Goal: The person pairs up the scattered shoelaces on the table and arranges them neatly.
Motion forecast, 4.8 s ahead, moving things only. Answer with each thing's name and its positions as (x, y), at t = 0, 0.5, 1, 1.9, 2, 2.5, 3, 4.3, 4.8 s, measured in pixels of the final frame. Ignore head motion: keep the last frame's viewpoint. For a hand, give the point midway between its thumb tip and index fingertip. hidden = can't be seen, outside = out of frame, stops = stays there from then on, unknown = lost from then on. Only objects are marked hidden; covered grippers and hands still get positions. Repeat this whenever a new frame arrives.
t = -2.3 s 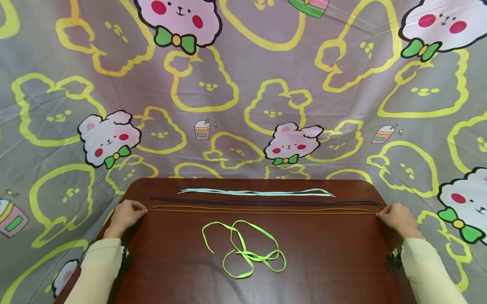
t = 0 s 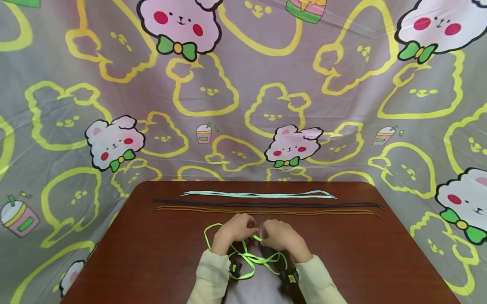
neon green shoelace: (256, 237) (258, 223) (257, 210) (245, 201) (248, 201) (254, 199) (260, 202) (262, 199) (264, 196)
left hand: (257, 228) (257, 219) (247, 209) (233, 203) (231, 202) (221, 200) (213, 200) (195, 202) (186, 192)
right hand: (261, 242) (263, 227) (272, 221) (301, 208) (306, 206) (323, 199) (340, 196) (356, 200) (358, 201)

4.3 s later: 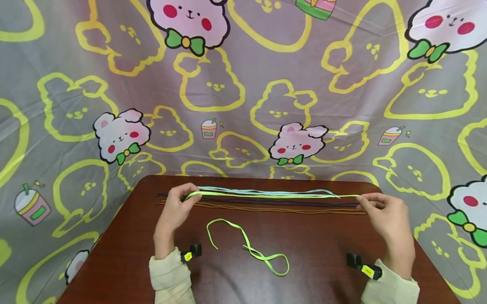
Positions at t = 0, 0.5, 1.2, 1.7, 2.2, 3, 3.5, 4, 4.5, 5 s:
neon green shoelace: (266, 196) (268, 192) (270, 200) (268, 201) (267, 206) (261, 216) stops
left hand: (200, 197) (191, 186) (182, 190) (177, 190) (177, 200) (175, 211) (176, 213) (180, 213) (226, 220) (225, 221)
right hand: (360, 198) (362, 199) (359, 202) (360, 204) (356, 211) (349, 222) (347, 220) (343, 216) (279, 231) (252, 252)

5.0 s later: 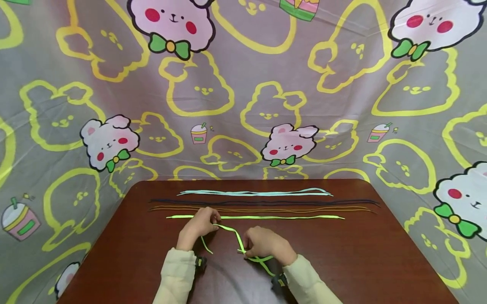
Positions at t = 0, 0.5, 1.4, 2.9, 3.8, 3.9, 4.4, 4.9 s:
neon green shoelace: (244, 250) (248, 251) (238, 234) (254, 213) (254, 218) (254, 220) (254, 223) hidden
left hand: (219, 225) (213, 223) (192, 201) (172, 204) (165, 214) (165, 216) (168, 220) unknown
right hand: (246, 255) (254, 249) (289, 218) (344, 216) (347, 226) (348, 227) (346, 230) unknown

